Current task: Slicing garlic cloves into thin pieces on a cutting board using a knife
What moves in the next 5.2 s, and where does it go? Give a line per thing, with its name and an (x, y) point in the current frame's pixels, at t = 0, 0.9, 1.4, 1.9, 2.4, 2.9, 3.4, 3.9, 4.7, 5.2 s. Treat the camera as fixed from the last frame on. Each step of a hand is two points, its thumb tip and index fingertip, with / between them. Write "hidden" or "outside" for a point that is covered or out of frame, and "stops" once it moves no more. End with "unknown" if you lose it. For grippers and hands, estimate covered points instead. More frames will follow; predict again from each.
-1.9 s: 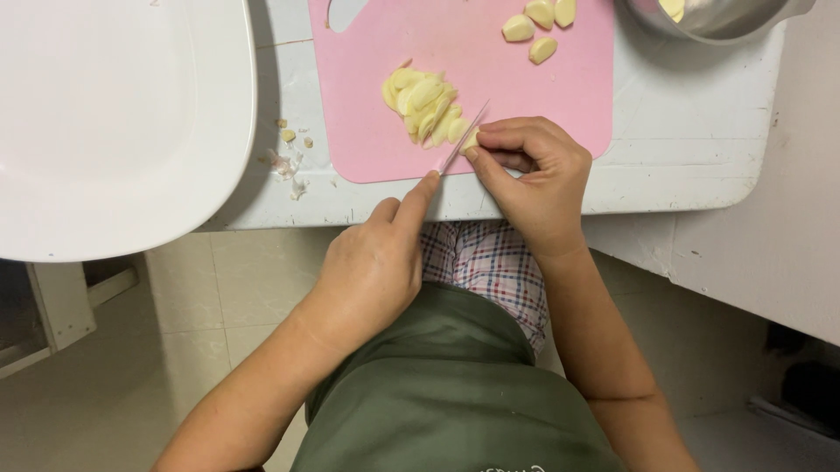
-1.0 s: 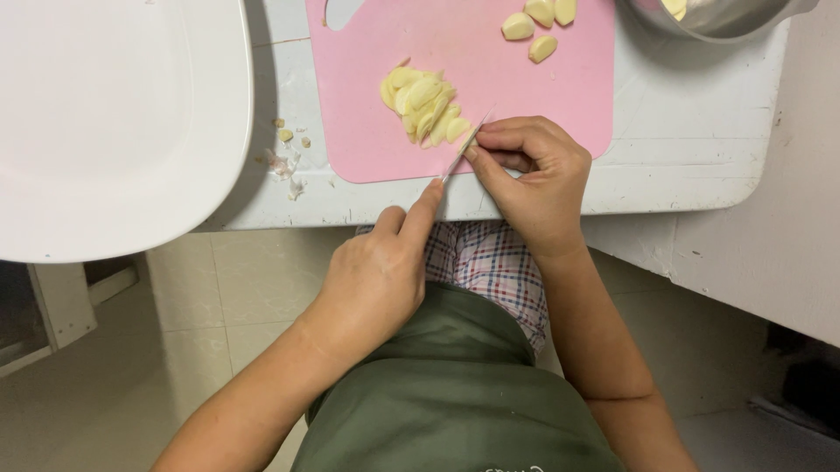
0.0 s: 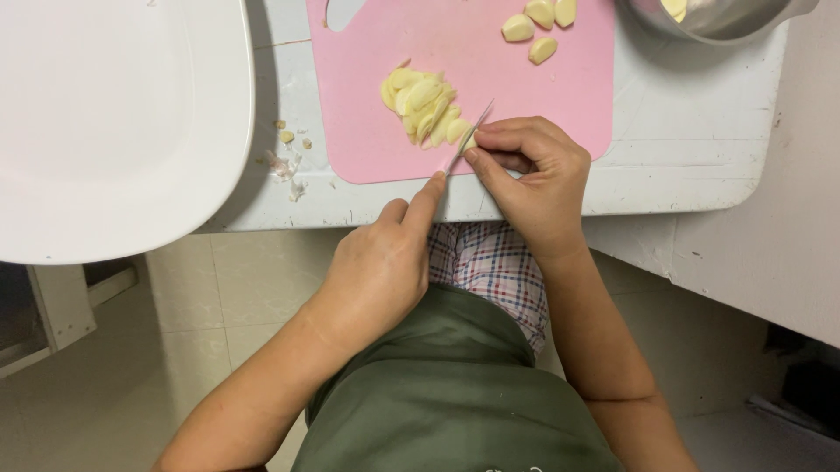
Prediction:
left hand: (412, 235)/(437, 177) (400, 238)/(426, 179) (398, 246)/(427, 186) (403, 239)/(431, 181) (405, 239)/(430, 182) (400, 243)/(429, 185) (402, 243)/(430, 183) (406, 235)/(432, 179) (404, 230)/(426, 175) (402, 237)/(430, 181)

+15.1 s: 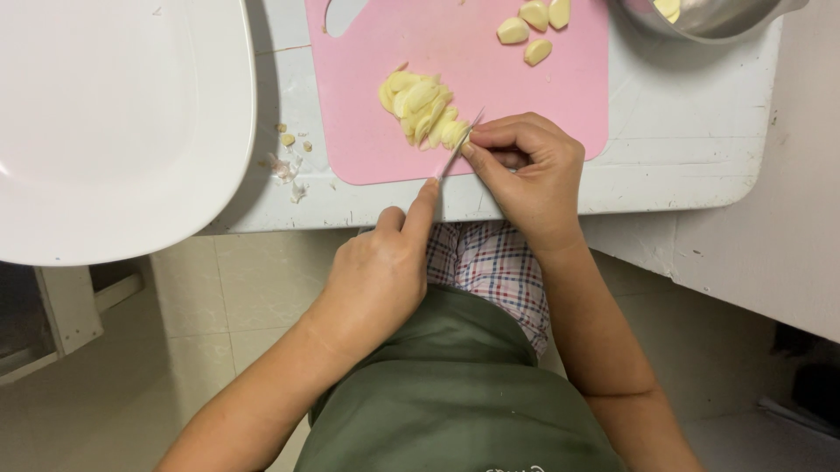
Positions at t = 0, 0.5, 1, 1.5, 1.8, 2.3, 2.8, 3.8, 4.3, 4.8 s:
small paring knife: (449, 160) (454, 151) (433, 156) (441, 170) (455, 164) (445, 153) (420, 111) (501, 157) (494, 158) (483, 151)
peeled garlic clove: (466, 139) (466, 146) (468, 144) outside hidden hidden hidden hidden hidden hidden
peeled garlic clove: hidden hidden outside outside outside outside (538, 15) (480, 138) (473, 142) (456, 157)
left hand: (405, 246)/(430, 184) (405, 232)/(428, 173) (387, 222)/(408, 178) (400, 226)/(419, 182) (414, 219)/(435, 174) (406, 217)/(419, 163) (396, 190)/(409, 143) (450, 206)/(457, 149) (446, 205)/(461, 149) (428, 205)/(433, 158)
right hand: (462, 145)/(475, 133) (455, 156)/(470, 139) (454, 150)/(465, 126) outside (571, 14)/outside outside (550, 13)/outside (491, 150)/(480, 107) (479, 153)/(471, 113) (462, 170)/(464, 130)

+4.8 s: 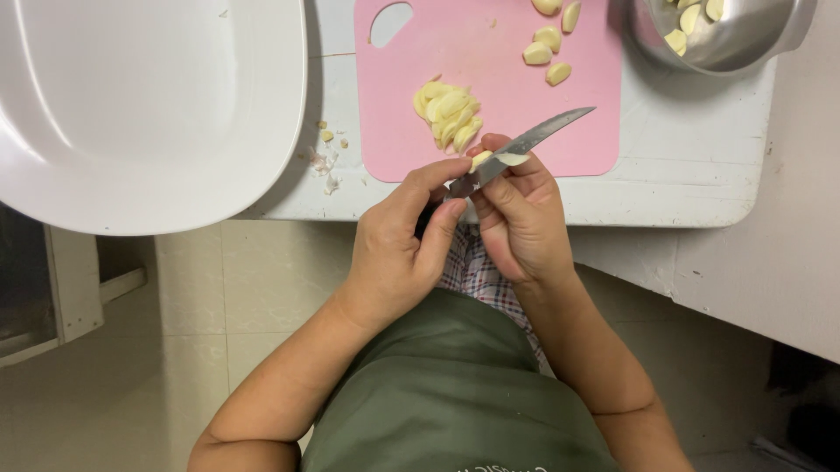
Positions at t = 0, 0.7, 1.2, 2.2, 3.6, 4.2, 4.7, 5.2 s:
small paring knife: (512, 152) (346, 131) (454, 190) (410, 146) (348, 156) (405, 162) (429, 145) (457, 174)
peeled garlic clove: (480, 161) (455, 176) (443, 176) (450, 183) (468, 175) (468, 175) (469, 195) (493, 149)
left hand: (458, 199)/(467, 156) (326, 182)/(329, 150) (411, 234)/(410, 181) (372, 199)/(386, 156) (342, 198)/(326, 199) (403, 217)/(394, 170) (454, 203)/(452, 186) (431, 230)/(441, 190)
right hand: (485, 175)/(488, 139) (470, 181)/(458, 145) (462, 184)/(445, 146) (464, 190)/(450, 149) (487, 178)/(465, 149) (479, 187)/(480, 151) (466, 218)/(484, 172) (493, 154)/(504, 131)

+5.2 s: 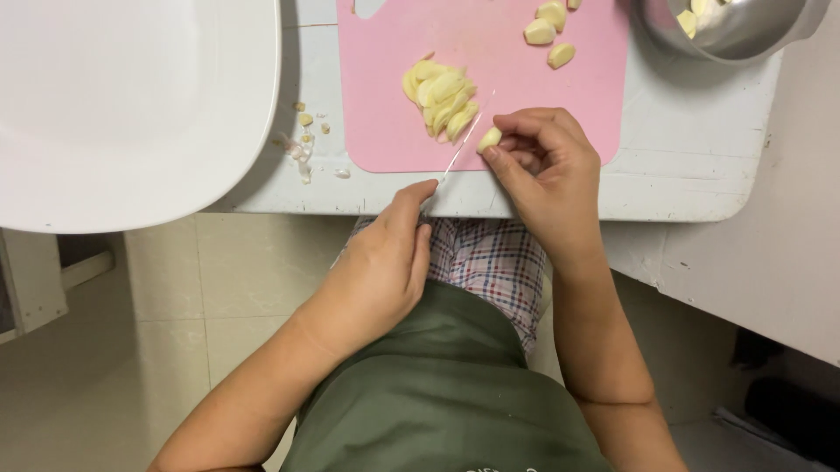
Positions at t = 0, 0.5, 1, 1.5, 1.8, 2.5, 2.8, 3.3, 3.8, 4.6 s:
small paring knife: (450, 167) (462, 159) (468, 155) (469, 156) (468, 158) (469, 156) (473, 145) (472, 150) stops
left hand: (421, 228)/(432, 183) (420, 237)/(441, 179) (423, 248)/(446, 177) (424, 249)/(447, 179) (421, 251)/(448, 180) (416, 251)/(448, 178) (429, 236)/(455, 164) (423, 244)/(450, 172) stops

